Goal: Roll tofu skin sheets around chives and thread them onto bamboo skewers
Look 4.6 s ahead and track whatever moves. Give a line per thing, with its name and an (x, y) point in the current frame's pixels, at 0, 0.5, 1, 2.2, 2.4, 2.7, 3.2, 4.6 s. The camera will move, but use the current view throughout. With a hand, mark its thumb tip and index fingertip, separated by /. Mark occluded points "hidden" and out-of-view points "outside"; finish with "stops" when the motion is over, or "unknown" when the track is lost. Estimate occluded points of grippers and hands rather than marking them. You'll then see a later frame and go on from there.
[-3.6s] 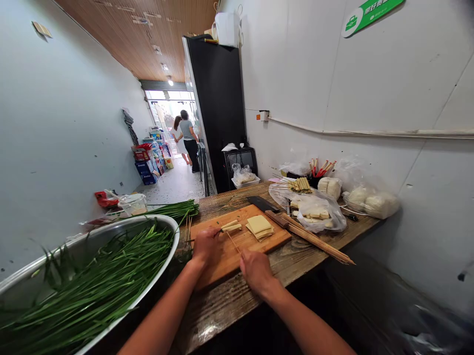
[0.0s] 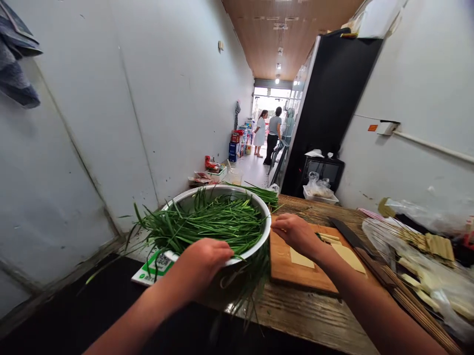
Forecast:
small bunch of chives: hidden (237, 224) (242, 206) (235, 208) (236, 208) (244, 207) (244, 208) (240, 215)
left hand: (229, 259)/(233, 268) (219, 236)/(220, 243) (230, 215)/(231, 220) (226, 212)/(225, 213) (235, 208)/(234, 210) (239, 208)/(241, 210) (243, 211)/(245, 216) (243, 213)/(237, 221)
right hand: (274, 228)/(273, 234) (252, 221)/(254, 223) (263, 204)/(265, 209) (249, 210)/(250, 215) (242, 213)/(240, 216) (253, 212)/(247, 210) (251, 212)/(242, 212) (246, 216)/(242, 213)

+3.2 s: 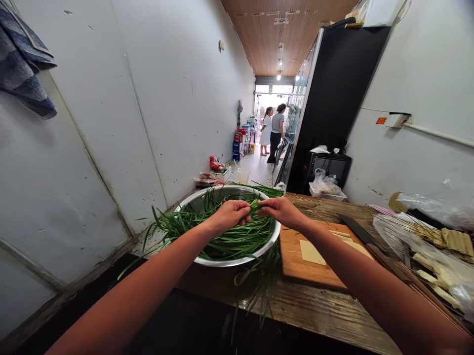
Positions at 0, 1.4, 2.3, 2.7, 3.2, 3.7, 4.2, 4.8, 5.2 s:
small bunch of chives: (254, 207) (251, 214) (255, 214) (261, 216) (267, 216) (267, 219) (318, 227) (393, 274) (390, 272)
left hand: (254, 210)/(256, 215) (254, 212)/(248, 220) (253, 212)/(250, 221) (264, 215)/(257, 225) (265, 217)/(262, 224) (266, 221)/(264, 227) (322, 232)/(314, 239) (394, 276)/(388, 284) (391, 276)/(387, 285)
right hand: (261, 211)/(252, 211) (256, 215)/(252, 212) (261, 207)/(259, 212) (264, 219)/(265, 221) (274, 217)/(271, 219) (270, 218)/(273, 226) (320, 229)/(321, 236) (412, 287)/(396, 272) (391, 277)/(392, 280)

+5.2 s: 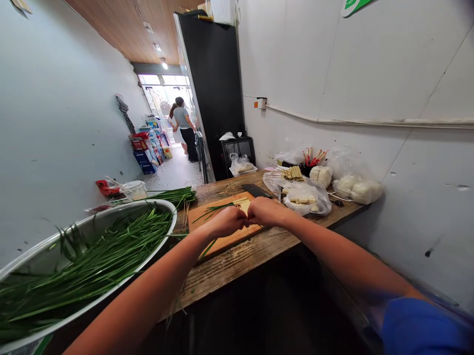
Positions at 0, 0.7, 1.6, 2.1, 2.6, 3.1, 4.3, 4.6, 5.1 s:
small bunch of chives: (247, 220) (249, 219) (222, 218) (218, 224) (218, 228) (180, 246) (179, 240) stops
left hand: (245, 223)/(246, 230) (250, 217)/(251, 226) (225, 221)/(223, 230) (218, 226)/(221, 226) (220, 229)/(223, 229) (218, 233)/(220, 236) (215, 232)/(217, 234) stops
right hand: (247, 223)/(251, 224) (248, 215)/(250, 218) (229, 221)/(228, 222) (220, 229)/(217, 228) (224, 228)/(226, 231) stops

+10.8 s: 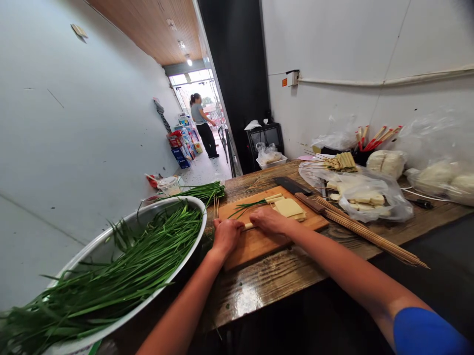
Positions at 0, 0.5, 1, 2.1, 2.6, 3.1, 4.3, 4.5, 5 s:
bamboo skewer with tofu chive rolls: (273, 199) (273, 199) (273, 199) (271, 201) (270, 201) (277, 215) (260, 257) stops
small bunch of chives: (208, 240) (208, 239) (210, 238) hidden (208, 250) (209, 251) (218, 271) stops
right hand: (255, 223)/(254, 224) (256, 223)/(258, 224) (258, 225)/(259, 225) (281, 225)/(285, 225) (271, 214)/(271, 220) (297, 257)/(290, 248) (278, 298)/(272, 294) (276, 299)/(272, 296) (275, 301)/(272, 297)

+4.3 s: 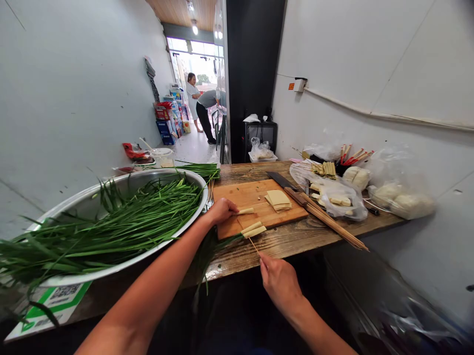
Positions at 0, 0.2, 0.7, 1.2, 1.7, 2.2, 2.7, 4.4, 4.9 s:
bamboo skewer with tofu chive rolls: (251, 231) (251, 230) (251, 230) (251, 230) (250, 230) (249, 228) (246, 217) (240, 193) (258, 189)
tofu skin sheet: (245, 211) (245, 212) (245, 212) (245, 211) (245, 211) (245, 211) (245, 210) (240, 190) (259, 185)
small bunch of chives: (209, 240) (208, 239) (209, 238) (209, 239) (209, 238) (209, 239) (210, 234) (228, 194) (249, 189)
left hand: (236, 214)/(240, 213) (236, 214)/(240, 213) (235, 213)/(239, 213) (235, 213)/(239, 212) (235, 214)/(239, 212) (235, 213)/(239, 212) (235, 213)/(239, 212) (228, 199)/(233, 195) (249, 191)/(252, 190)
right hand: (264, 261)/(258, 259) (262, 261)/(257, 261) (261, 263)/(257, 261) (263, 264)/(258, 263) (261, 261)/(256, 263) (259, 262)/(255, 263) (253, 246)/(250, 247) unknown

